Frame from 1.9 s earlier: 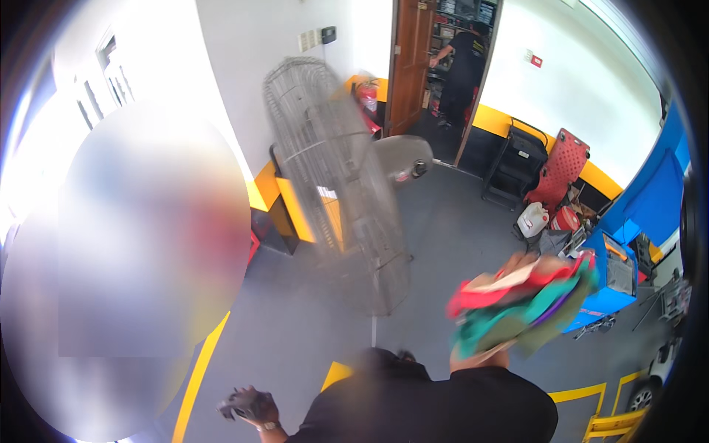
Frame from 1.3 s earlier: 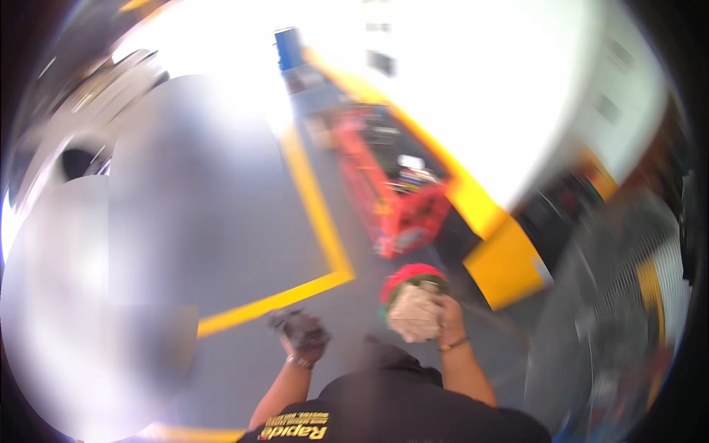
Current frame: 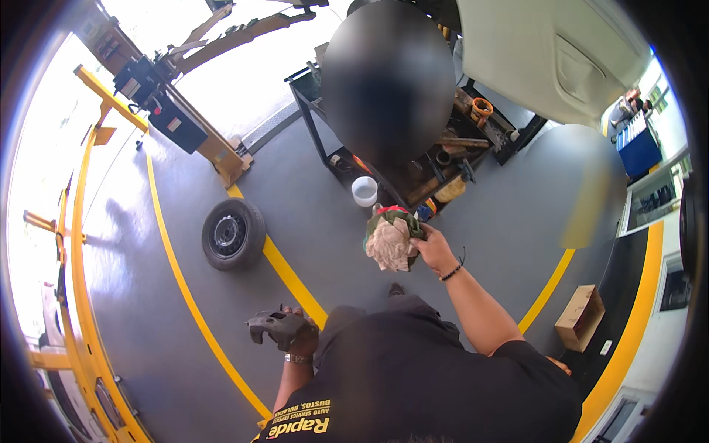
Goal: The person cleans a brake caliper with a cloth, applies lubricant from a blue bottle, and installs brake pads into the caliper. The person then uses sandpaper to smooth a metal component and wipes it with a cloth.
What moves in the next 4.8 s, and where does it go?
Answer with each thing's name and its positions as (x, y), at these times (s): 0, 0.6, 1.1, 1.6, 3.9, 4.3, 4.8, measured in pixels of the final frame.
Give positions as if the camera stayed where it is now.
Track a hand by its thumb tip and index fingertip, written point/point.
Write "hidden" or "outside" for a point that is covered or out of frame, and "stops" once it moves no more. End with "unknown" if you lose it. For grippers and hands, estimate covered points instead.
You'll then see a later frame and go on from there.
gray metal brake caliper: (280, 328) (203, 200) (226, 105) (236, 75) (439, 155) (503, 186) (519, 257)
green and beige cloth: (392, 240) (312, 90) (322, 94) (304, 65) (411, 161) (537, 245) (592, 279)
red and pink cloth: (389, 210) (315, 71) (321, 77) (307, 79) stops
left hand: (275, 320)/(287, 309) (198, 195)/(209, 187) (212, 106)/(224, 97) (222, 74)/(232, 71) (419, 121)/(433, 128) (481, 151)/(505, 169) (544, 203)/(563, 234)
right hand: (410, 240)/(408, 226) (324, 84)/(319, 74) (329, 86)/(334, 83) (305, 64)/(315, 58) (406, 163)/(424, 147) (512, 253)/(554, 258) (520, 262)/(549, 251)

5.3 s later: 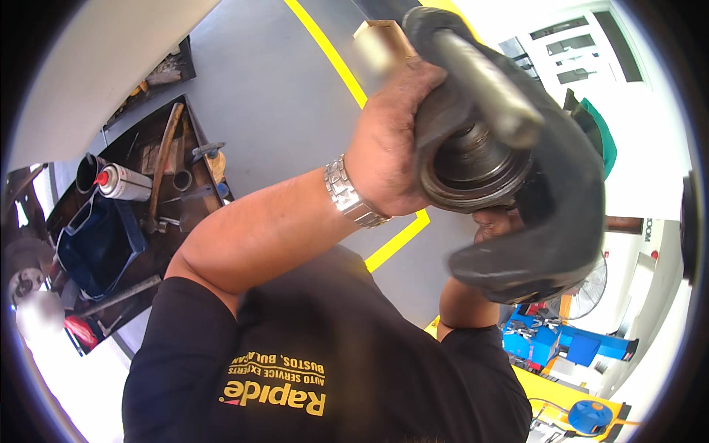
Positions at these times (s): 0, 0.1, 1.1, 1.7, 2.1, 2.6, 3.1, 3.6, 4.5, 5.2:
gray metal brake caliper: (512, 166) (518, 156) (516, 98) (272, 96) (243, 120) (269, 133) (271, 144) (265, 155) (253, 132) (263, 126)
green and beige cloth: (592, 135) (589, 117) hidden (314, 109) (283, 185) (304, 189) (329, 184) (367, 139) (291, 258) (297, 224)
left hand: (422, 59)/(467, 66) (425, 56)/(468, 62) (391, 5)/(449, 10) (212, 113)/(215, 91) (177, 138)/(199, 105) (182, 154)/(212, 106) (159, 206)/(188, 109) (155, 216)/(173, 117) (197, 142)/(210, 101) (230, 151)/(274, 135)
right hand: (499, 178)/(556, 138) (500, 177)/(557, 134) (518, 145)/(545, 122) (287, 153)/(267, 108) (272, 184)/(245, 140) (297, 203)/(283, 169) (333, 216)/(338, 192) (289, 202)/(282, 179) (287, 232)/(258, 183) (324, 205)/(282, 168)

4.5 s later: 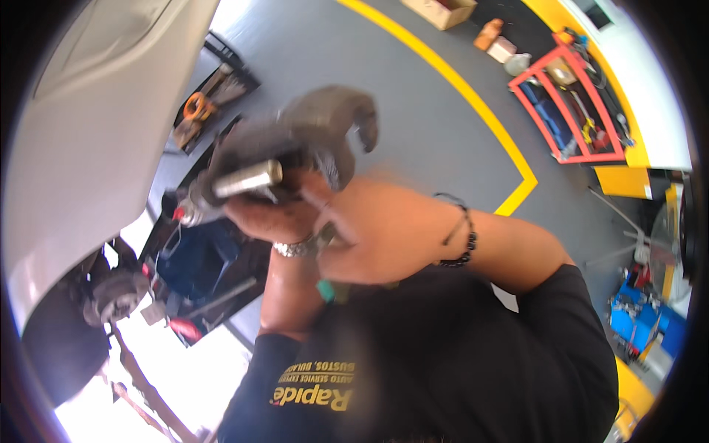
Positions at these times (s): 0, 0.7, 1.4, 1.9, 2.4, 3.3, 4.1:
gray metal brake caliper: (282, 152) (307, 133) (253, 218) (241, 338) (242, 360) (240, 371) (264, 388)
green and beige cloth: (330, 277) (344, 248) (289, 218) (263, 369) (263, 380) (239, 409) (251, 407)
left hand: (224, 184)/(234, 135) (279, 166)/(322, 137) (239, 247)/(241, 220) (233, 361)/(229, 334) (231, 377)/(229, 358) (243, 391)/(214, 367) (260, 407)/(233, 372)
right hand: (324, 252)/(287, 208) (357, 220)/(311, 185) (315, 213)/(298, 186) (283, 347)/(250, 333) (287, 352)/(261, 352) (280, 393)/(256, 396) (306, 385)/(291, 388)

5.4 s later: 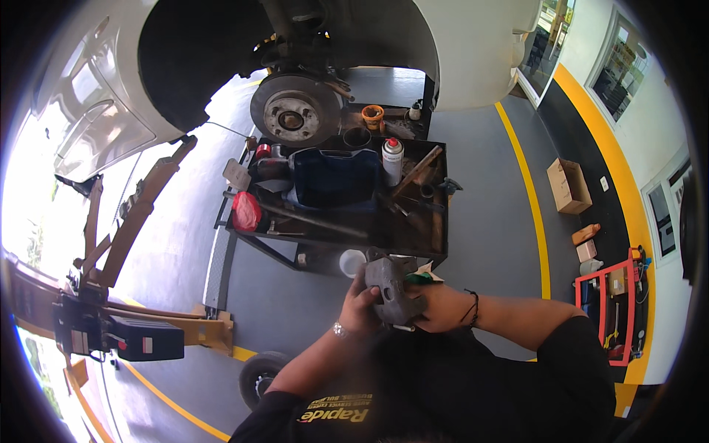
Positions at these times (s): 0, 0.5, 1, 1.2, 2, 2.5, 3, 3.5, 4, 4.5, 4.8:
gray metal brake caliper: (392, 290) (410, 292) (397, 284) (411, 280) (403, 233) (377, 226) (380, 259) (414, 216) (415, 207) (415, 219) (415, 219)
green and beige cloth: (420, 278) (420, 268) (426, 277) (430, 273) (420, 145) (424, 144) (424, 144) (424, 144) (424, 144) (424, 144) hidden
small red cup: (264, 152) (264, 152) (264, 152) (264, 152) (264, 152) (264, 152) (264, 152) (264, 152) (264, 152) (268, 150) (298, 141)
left hand: (377, 290)/(381, 260) (388, 283)/(412, 272) (385, 284)/(390, 262) (392, 282)/(405, 268) (380, 249)/(399, 211) (358, 228)/(389, 214) (375, 247)/(391, 270) (278, 240)/(277, 242) (262, 150)/(259, 146) (271, 148)/(272, 141) (298, 137)/(297, 139)
right hand: (410, 320)/(391, 307) (432, 296)/(411, 295) (411, 319)/(397, 302) (428, 301)/(413, 287) (427, 164)/(421, 155) (415, 259)/(404, 185) (390, 268)/(389, 244) (429, 240)/(431, 217) (430, 215)/(442, 211) (434, 236)/(448, 227) (438, 230)/(452, 220)

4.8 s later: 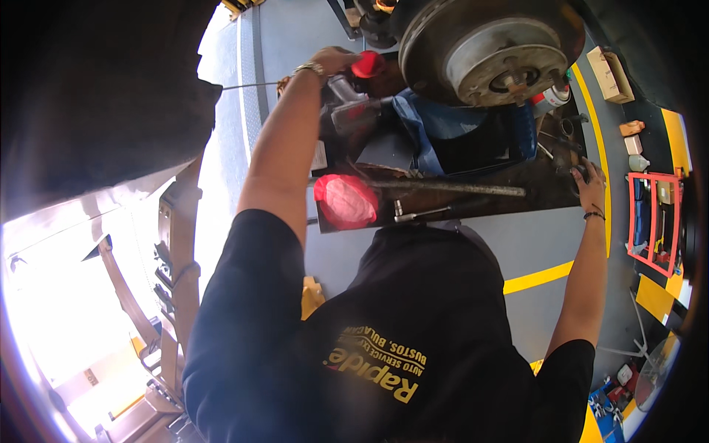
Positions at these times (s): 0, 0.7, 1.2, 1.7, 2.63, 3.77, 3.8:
small red cup: (367, 64) (384, 81) stops
gray impact wrench: (351, 107) (351, 107) (351, 107) (351, 107) (351, 107) (371, 130) (371, 131)
left hand: (362, 58)/(352, 60) (306, 67)/(299, 61) (306, 91)/(306, 82) (330, 109)/(331, 94) (333, 152)/(333, 141) (332, 126)/(346, 107) (332, 128)/(346, 107)

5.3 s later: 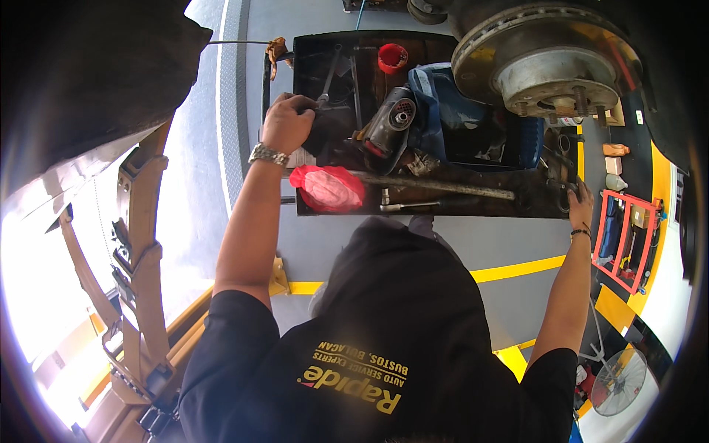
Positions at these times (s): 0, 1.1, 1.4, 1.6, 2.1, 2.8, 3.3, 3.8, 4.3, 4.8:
gray metal brake caliper: (565, 193) (565, 193) (568, 189) (568, 184) (561, 171) (579, 188) hidden hidden hidden hidden
thin black rubber ring: hidden (288, 102) (410, 196) (494, 240) hidden hidden (569, 327) (577, 350) (600, 304) hidden
black rubber piston boot: hidden hidden (397, 218) (477, 248) hidden hidden (577, 322) (578, 351) (589, 357) (597, 352)
left hand: (312, 115)/(315, 106) (307, 96)/(303, 87) (409, 219)/(416, 208) (484, 254)/(494, 245) (546, 190)/(550, 183) (570, 181)/(572, 174) (573, 322)/(576, 319) (576, 344)/(576, 341) (596, 312)/(594, 306) (608, 250)/(607, 246)
right hand: (571, 191)/(578, 176) (571, 200)/(578, 172) (575, 193)/(575, 172) (575, 176)/(569, 160) (553, 165)/(551, 149) (565, 295)/(565, 288) (575, 330)/(575, 323) (578, 359)/(578, 355) (593, 360)/(591, 355) (599, 354)/(599, 350)

